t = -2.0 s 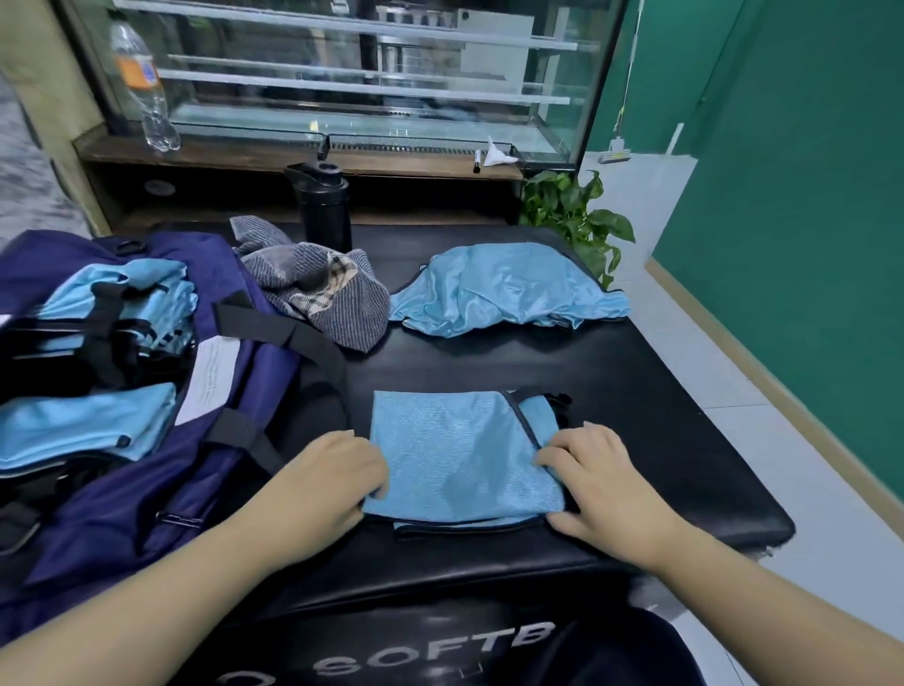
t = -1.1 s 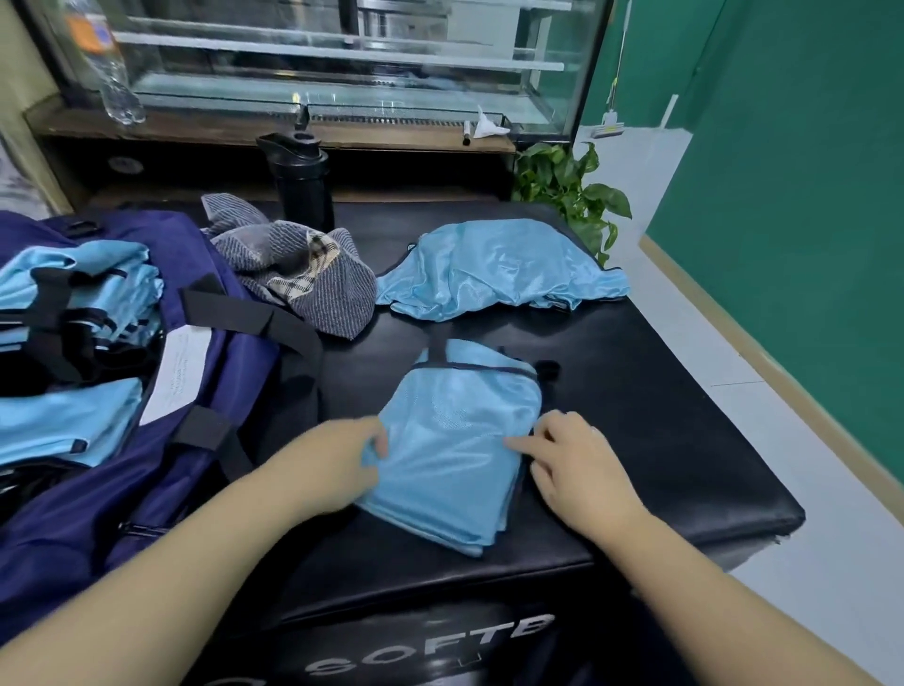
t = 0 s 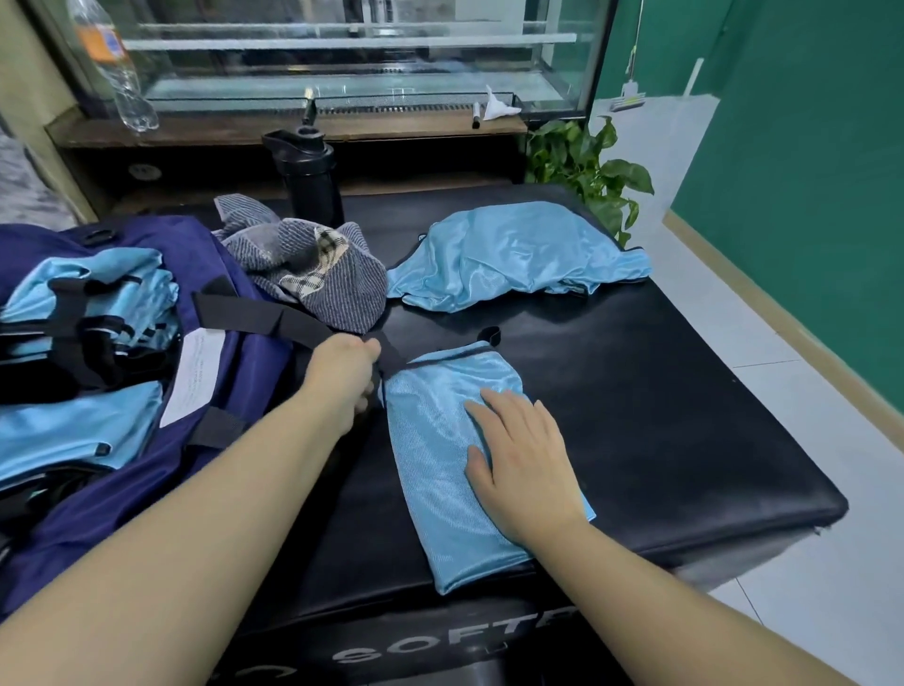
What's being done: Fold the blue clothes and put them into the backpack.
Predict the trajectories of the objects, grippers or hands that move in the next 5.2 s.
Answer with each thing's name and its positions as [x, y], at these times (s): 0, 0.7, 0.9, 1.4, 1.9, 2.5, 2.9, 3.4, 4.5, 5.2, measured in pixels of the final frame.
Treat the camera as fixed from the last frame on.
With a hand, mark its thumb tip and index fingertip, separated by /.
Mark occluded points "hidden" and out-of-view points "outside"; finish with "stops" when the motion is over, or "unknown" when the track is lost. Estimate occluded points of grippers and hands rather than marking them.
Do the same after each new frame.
light blue sports vest with black trim: [466, 464] [467, 464] [468, 464] [472, 458] [469, 457] [458, 444] [462, 434] [441, 478] [344, 487] [219, 404]
left hand: [375, 340]/[372, 356] [374, 403]/[371, 407] [377, 405]/[381, 418] [440, 348]/[421, 365] [423, 375]/[394, 356] [411, 547]/[458, 529] [437, 510]/[452, 507] [356, 493]/[389, 478] [307, 422]/[302, 419] [72, 476]/[97, 445]
right hand: [476, 446]/[472, 411] [474, 442]/[465, 391] [474, 444]/[466, 392] [476, 442]/[468, 389] [499, 438]/[490, 407] [496, 473]/[485, 440] [515, 546]/[504, 496] [503, 465]/[515, 491] [320, 452]/[301, 411] [197, 327]/[181, 335]

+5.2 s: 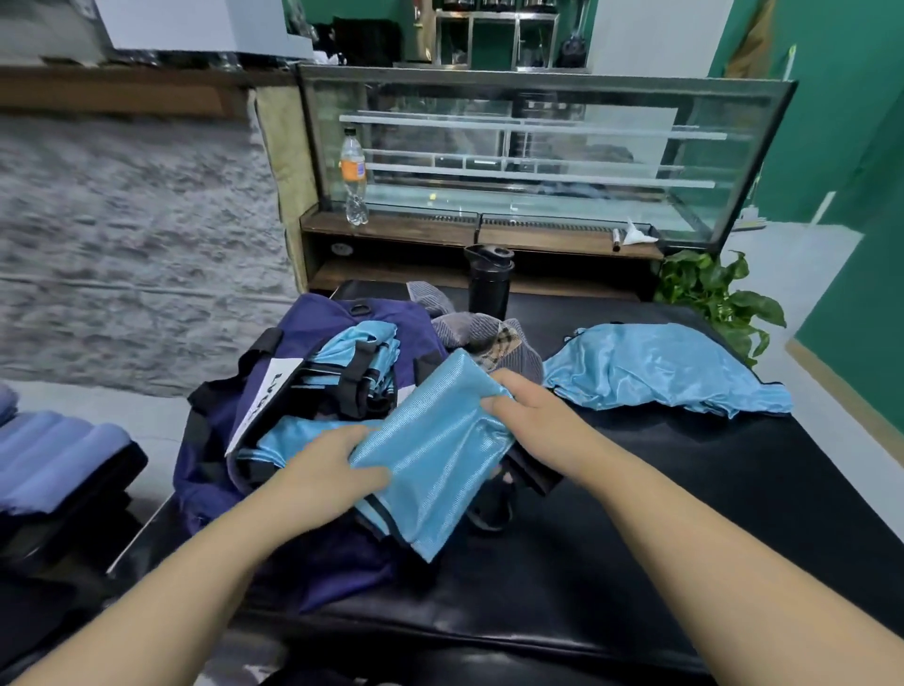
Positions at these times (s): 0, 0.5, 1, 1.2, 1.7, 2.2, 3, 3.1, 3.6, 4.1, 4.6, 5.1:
light blue sports vest with black trim: [435, 450] [322, 415] [318, 434] [319, 437] [320, 438] [311, 438] stops
light blue sports vest with black trim: [657, 368] [657, 368] [657, 368] [657, 368] [657, 368] [657, 368] [657, 368] [657, 368] [657, 371] [654, 446] [670, 509] [655, 540]
left hand: [399, 481]/[396, 463] [267, 389]/[266, 382] [342, 438]/[333, 446] [330, 456]/[320, 461] [337, 447]/[348, 432] [522, 451]/[528, 413] [530, 469]/[547, 455] [524, 470]/[544, 454] [527, 470]/[544, 454] [520, 470]/[522, 447] [615, 571]/[595, 586] [602, 565]/[617, 562]
right hand: [483, 400]/[469, 403] [367, 421]/[360, 420] [367, 427]/[368, 441] [355, 427]/[369, 423] [347, 460]/[346, 435] [577, 463]/[578, 422] [616, 407]/[645, 374] [612, 400]/[645, 365] [641, 409]/[633, 414] [661, 493]/[663, 519] [630, 571]/[629, 585] [645, 530]/[665, 490]

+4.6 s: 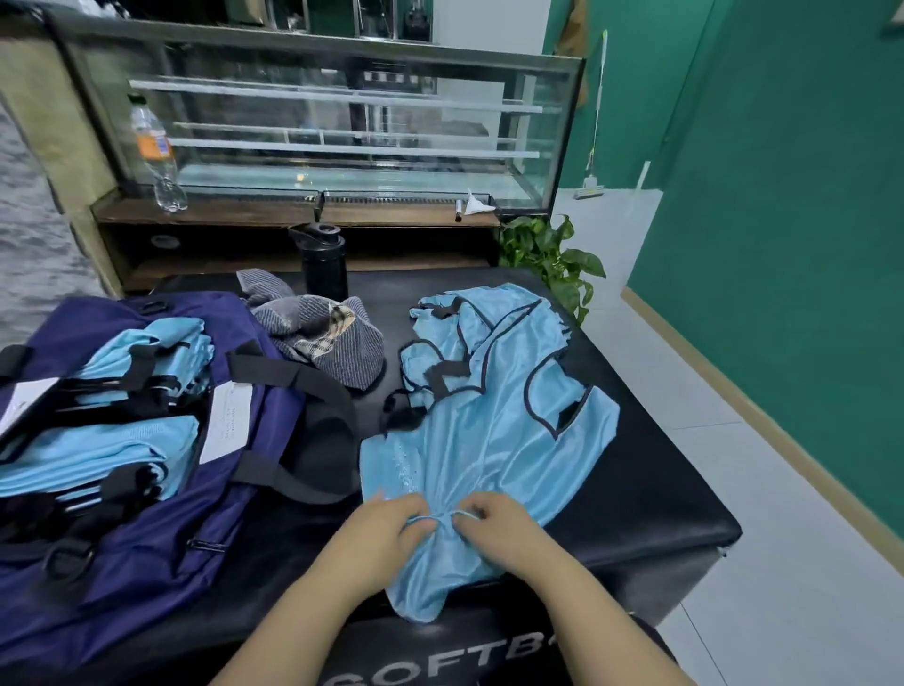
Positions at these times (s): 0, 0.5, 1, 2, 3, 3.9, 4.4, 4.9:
light blue sports vest with black trim: [487, 450] [482, 480] [471, 541] [480, 520] [471, 530] [462, 560] [453, 540] [429, 569]
left hand: [436, 518]/[416, 536] [420, 516]/[430, 510] [444, 470]/[454, 454] [434, 429]/[442, 399] [375, 389]/[376, 394] [345, 383]/[342, 394] [340, 403]/[338, 400] [297, 413]/[295, 415]
right hand: [453, 514]/[452, 527] [474, 474]/[493, 434] [459, 540]/[450, 514] [459, 418]/[465, 392] [452, 378]/[457, 390] [383, 462]/[389, 458] [547, 468]/[561, 469] [491, 482]/[503, 485]

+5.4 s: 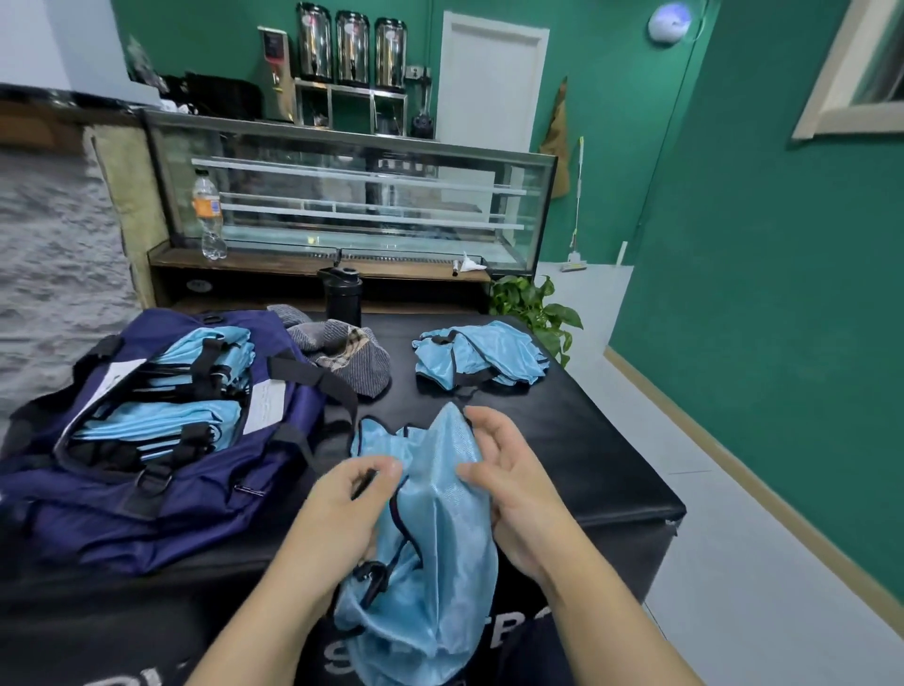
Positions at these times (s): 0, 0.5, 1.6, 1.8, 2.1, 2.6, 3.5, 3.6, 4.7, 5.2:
light blue sports vest with black trim: [427, 545] [424, 585] [416, 603] [412, 610] [411, 618] [416, 614] [443, 652] [441, 654] [433, 653] [436, 600]
left hand: [394, 461]/[401, 478] [410, 500]/[409, 446] [402, 495]/[420, 485] [407, 505]/[422, 477] [401, 512]/[409, 512] [379, 475]/[399, 457] [441, 572]/[470, 540] [458, 562]/[466, 532] [448, 560]/[437, 561] [453, 470]/[426, 493]
right hand: [458, 477]/[452, 427] [469, 504]/[462, 437] [488, 497]/[470, 460] [475, 503]/[469, 449] [467, 509]/[461, 457] [497, 477]/[509, 503] [457, 505]/[464, 515] [459, 509]/[455, 511] [466, 530]/[452, 541] [512, 440]/[495, 454]

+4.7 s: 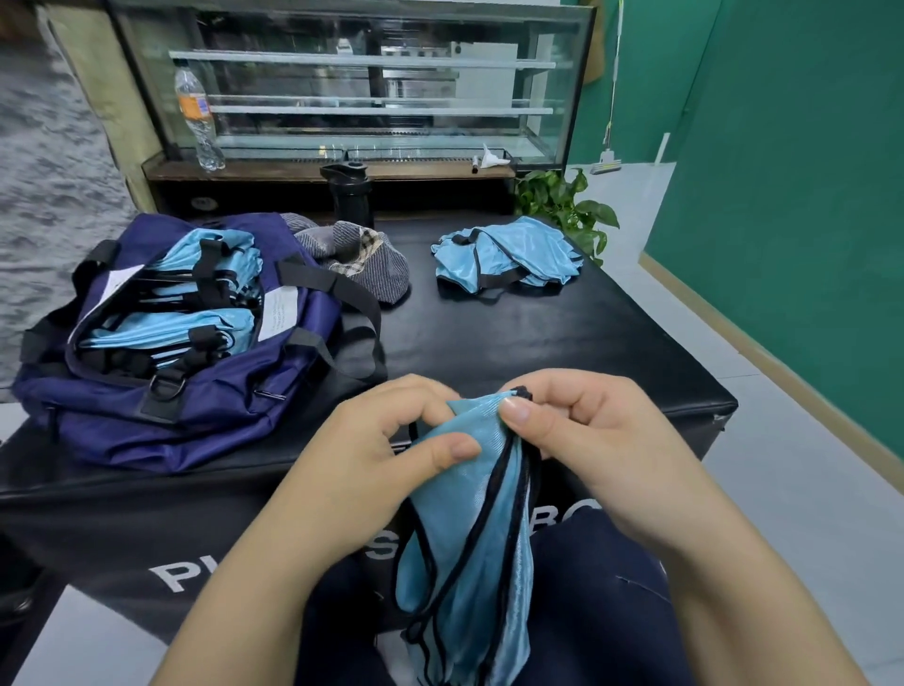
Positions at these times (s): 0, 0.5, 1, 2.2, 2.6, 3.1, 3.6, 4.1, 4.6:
light blue sports vest with black trim: [469, 537] [470, 483] [441, 434] [484, 405] [459, 387] [498, 386] [509, 337] [478, 324] [471, 361]
left hand: [482, 442]/[469, 446] [485, 334]/[452, 367] [481, 259]/[437, 259] [454, 402]/[398, 404] [415, 319]/[370, 310] [425, 257]/[392, 268] [430, 240]/[427, 215] [399, 260]/[422, 250] [409, 318]/[422, 307]
right hand: [503, 408]/[486, 422] [557, 302]/[536, 324] [532, 239]/[480, 229] [535, 137]/[523, 167] [622, 73]/[600, 90] outside [616, 18]/[606, 51] [509, 140]/[509, 154] [498, 223]/[497, 235]

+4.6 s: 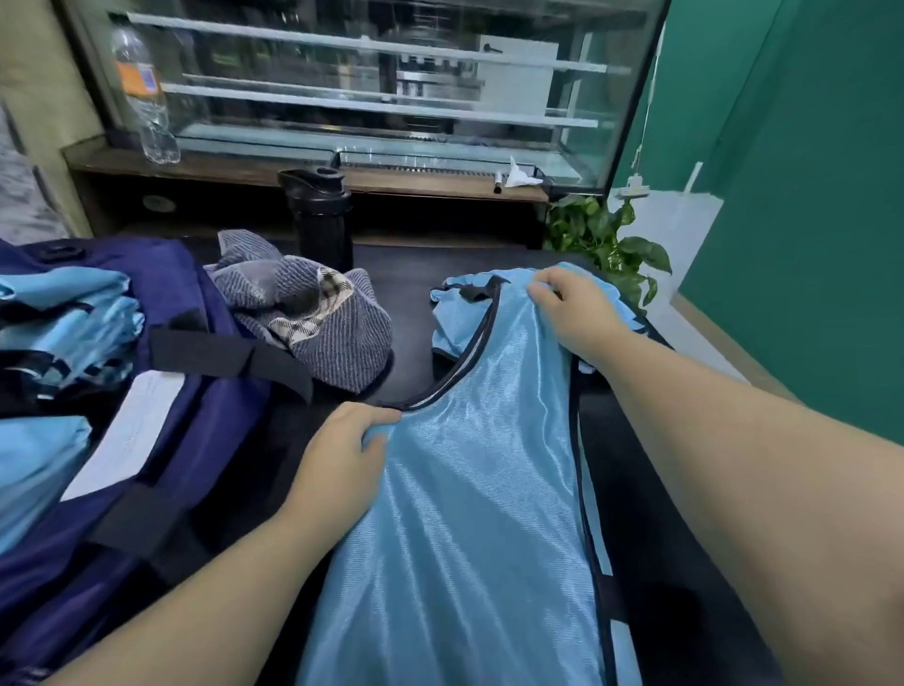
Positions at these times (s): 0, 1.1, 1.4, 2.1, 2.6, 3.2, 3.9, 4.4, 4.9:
light blue sports vest with black trim: [473, 516] [460, 590] [463, 587] [469, 585] [467, 557] [476, 613] [476, 644] [484, 632] [485, 636]
left hand: [377, 430]/[400, 412] [374, 435]/[399, 419] [375, 438]/[401, 421] [394, 437]/[379, 421] [384, 390]/[382, 386] [365, 463]/[394, 439] [483, 530]/[485, 479] [512, 532]/[514, 454] [538, 542]/[534, 490]
right hand: [534, 282]/[530, 299] [519, 453]/[539, 458] [514, 450]/[531, 449] [540, 453]/[551, 456] [539, 441]/[557, 437] [576, 470]/[563, 450] [599, 462]/[567, 454] [562, 403]/[530, 398] [613, 454]/[622, 433]

